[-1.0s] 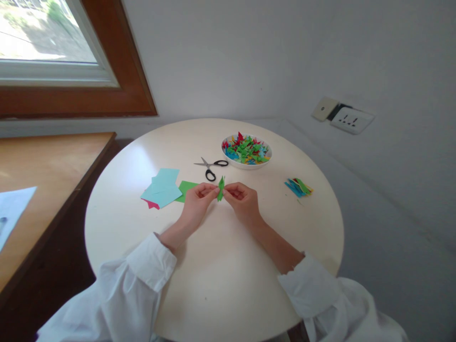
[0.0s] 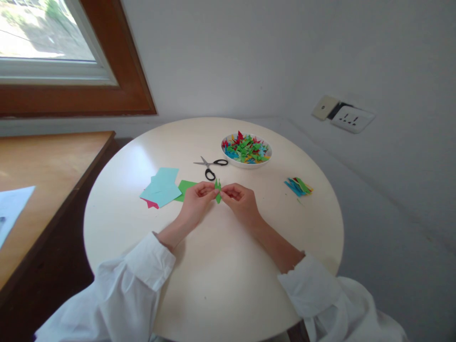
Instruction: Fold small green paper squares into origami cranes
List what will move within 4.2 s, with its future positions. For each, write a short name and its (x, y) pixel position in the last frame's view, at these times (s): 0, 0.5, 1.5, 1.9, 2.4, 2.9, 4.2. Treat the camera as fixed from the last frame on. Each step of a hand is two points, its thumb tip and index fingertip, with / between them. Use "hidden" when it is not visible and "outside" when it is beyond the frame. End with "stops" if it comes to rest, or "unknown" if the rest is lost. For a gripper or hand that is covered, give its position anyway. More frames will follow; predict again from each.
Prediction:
left hand: (221, 191)/(217, 189) (222, 193)/(219, 193) (226, 194)/(221, 194) (227, 195)/(223, 195) (226, 198)/(222, 196) (222, 193)/(217, 191) (218, 191)/(220, 190)

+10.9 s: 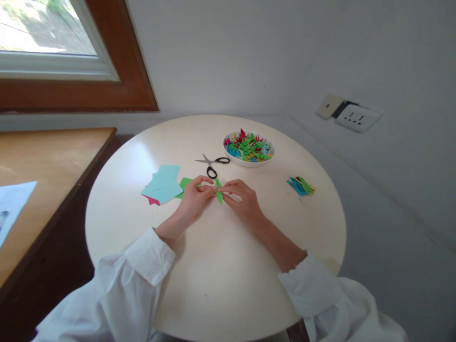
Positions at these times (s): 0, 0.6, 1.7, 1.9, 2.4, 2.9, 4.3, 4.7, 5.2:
small green origami crane: (219, 192) (222, 187) (220, 186) (220, 186) (219, 189) (222, 181) (212, 84) (216, 77) (219, 83)
left hand: (221, 188)/(213, 185) (224, 192)/(220, 190) (222, 189)/(215, 190) (222, 191)/(214, 189) (221, 195)/(216, 187) (227, 182)/(217, 173) (217, 87)/(215, 90) (221, 89)/(228, 80) (217, 95)/(228, 85)
right hand: (223, 193)/(217, 192) (223, 190)/(222, 190) (221, 190)/(222, 190) (220, 190)/(223, 191) (220, 194)/(222, 185) (222, 175)/(221, 175) (218, 93)/(215, 94) (226, 90)/(217, 91) (228, 94)/(213, 90)

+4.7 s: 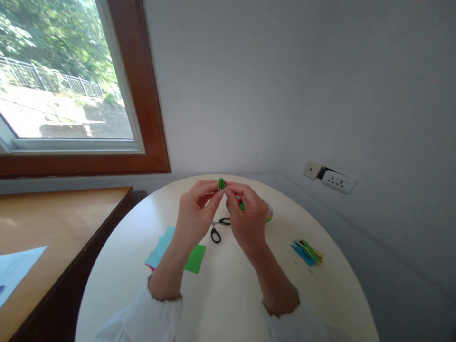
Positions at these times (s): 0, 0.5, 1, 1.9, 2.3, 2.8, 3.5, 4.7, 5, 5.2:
small green origami crane: (222, 183) (223, 184) (222, 182) (220, 184) (216, 187) (217, 193) stops
left hand: (225, 192)/(230, 185) (222, 191)/(230, 184) (222, 189)/(221, 186) (222, 189)/(217, 182) (219, 189)/(219, 186) (221, 193)/(221, 192) (221, 193)/(219, 197) (225, 198)/(223, 197) (223, 194)/(220, 193) (222, 193)/(219, 193)
right hand: (228, 190)/(222, 190) (229, 191)/(219, 188) (227, 190)/(223, 189) (222, 191)/(222, 190) (220, 195)/(218, 194) (224, 198)/(219, 197) (225, 198)/(217, 191) (227, 195)/(221, 202) (227, 195)/(219, 198) (228, 194)/(218, 198)

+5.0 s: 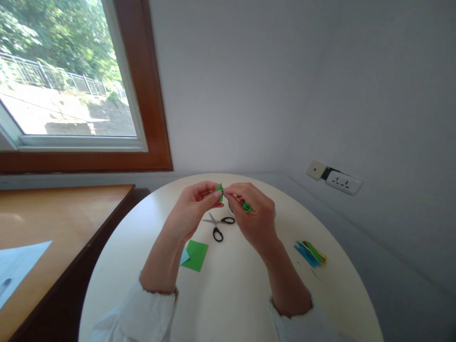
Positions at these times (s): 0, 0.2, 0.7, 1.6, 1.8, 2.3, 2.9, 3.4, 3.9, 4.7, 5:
small green origami crane: (220, 192) (220, 193) (218, 190) (218, 189) (222, 189) (223, 192) (222, 187) (232, 186) (230, 189) (228, 199) (227, 201)
left hand: (227, 192)/(223, 191) (226, 191)/(223, 191) (225, 187)/(221, 188) (222, 186)/(219, 186) (223, 186)/(222, 190) (223, 187)/(220, 191) (219, 184)/(220, 183) (229, 190)/(232, 188) (226, 189)/(228, 195) (227, 199)/(224, 203) (227, 199)/(222, 203)
right hand: (231, 193)/(222, 196) (232, 192)/(222, 196) (227, 193)/(222, 195) (216, 198)/(217, 196) (219, 197)/(218, 201) (217, 199)/(221, 208) (219, 194)/(224, 209) (229, 189)/(229, 204) (225, 193)/(229, 205) (219, 209)/(228, 213) (219, 212)/(229, 215)

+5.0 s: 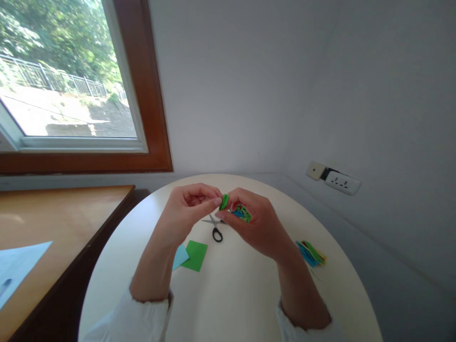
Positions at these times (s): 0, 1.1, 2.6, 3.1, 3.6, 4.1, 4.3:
left hand: (224, 200)/(219, 203) (227, 200)/(224, 193) (228, 190)/(224, 213) (229, 191)/(212, 213) (223, 190)/(209, 210) (223, 190)/(208, 208) (226, 189)/(212, 209)
right hand: (217, 212)/(226, 215) (229, 201)/(229, 206) (235, 187)/(236, 207) (225, 195)/(230, 213) (235, 189)/(238, 206) (229, 190)/(237, 210) (227, 192)/(233, 212)

